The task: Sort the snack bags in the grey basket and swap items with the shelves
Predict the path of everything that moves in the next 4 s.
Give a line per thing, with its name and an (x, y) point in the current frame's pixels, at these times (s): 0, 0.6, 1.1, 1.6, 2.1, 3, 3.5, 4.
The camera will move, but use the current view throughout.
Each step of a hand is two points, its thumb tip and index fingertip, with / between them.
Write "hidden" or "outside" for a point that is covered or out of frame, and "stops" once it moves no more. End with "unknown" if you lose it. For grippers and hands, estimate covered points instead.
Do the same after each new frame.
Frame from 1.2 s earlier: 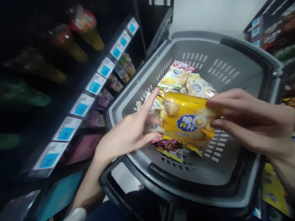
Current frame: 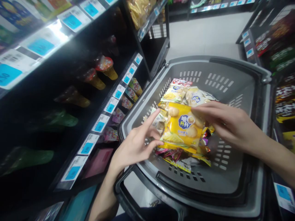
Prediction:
yellow snack bag: (184, 126) (184, 126) (186, 132) (201, 141) (205, 152) (203, 151) (184, 158) (181, 135)
left hand: (163, 141)/(159, 108) (163, 141)/(160, 109) (166, 143)/(165, 114) (169, 153)/(173, 141) (167, 152)/(173, 143) (167, 151)/(172, 141) (165, 147)/(173, 133) (168, 151)/(165, 152)
right hand: (208, 117)/(190, 112) (210, 120)/(190, 113) (205, 117)/(197, 117) (201, 114)/(209, 123) (196, 124)/(207, 130) (202, 120)/(195, 123) (206, 146)/(183, 135) (196, 135)/(219, 146)

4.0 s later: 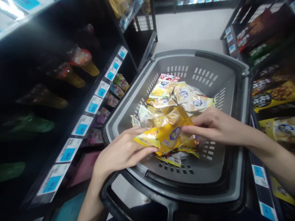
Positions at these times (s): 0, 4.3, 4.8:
cream snack bag with blue logo: (199, 104) (194, 105) (196, 109)
right hand: (182, 130)/(204, 138) (203, 112)/(201, 98) (205, 116)/(202, 106)

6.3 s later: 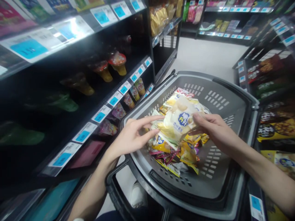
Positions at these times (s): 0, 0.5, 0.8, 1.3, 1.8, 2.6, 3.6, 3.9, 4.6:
cream snack bag with blue logo: (180, 121) (182, 121) (182, 121) (182, 124) (179, 125) (183, 142) (185, 143) (192, 143) (184, 143)
left hand: (159, 130)/(162, 117) (158, 133)/(160, 110) (158, 132)/(160, 111) (162, 138)/(162, 124) (158, 134)/(155, 135) (161, 147)/(150, 157) (163, 148)/(159, 152) (162, 152)/(163, 130) (166, 158)/(170, 124)
right hand: (191, 116)/(188, 128) (193, 113)/(187, 124) (194, 113)/(187, 125) (192, 116)/(188, 107) (189, 126)/(186, 125) (188, 120)/(199, 134) (189, 122)/(192, 122) (194, 122)/(189, 122) (191, 126)/(199, 134)

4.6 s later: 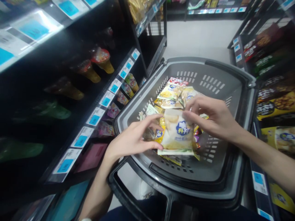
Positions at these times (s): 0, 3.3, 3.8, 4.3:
cream snack bag with blue logo: (179, 132) (288, 143) (290, 144) (268, 141)
right hand: (182, 114)/(193, 121) outside outside (267, 118)/(263, 114)

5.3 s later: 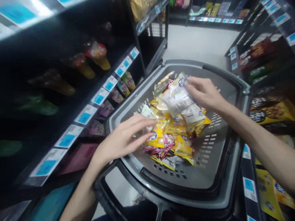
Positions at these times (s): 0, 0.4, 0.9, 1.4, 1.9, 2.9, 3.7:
cream snack bag with blue logo: (177, 96) (169, 121) (156, 103) (163, 116) (162, 118) (163, 117) (165, 119)
left hand: (152, 135)/(158, 124) (146, 131)/(152, 129) (145, 128)/(144, 128) (153, 136)/(149, 128) (149, 138)/(148, 105) (150, 136)/(148, 104) (149, 135)/(148, 117)
right hand: (183, 85)/(181, 90) (171, 104)/(166, 104) (182, 97)/(171, 105) (172, 107)/(188, 119) (168, 109)/(184, 117) (169, 110)/(184, 117) (173, 109)/(171, 107)

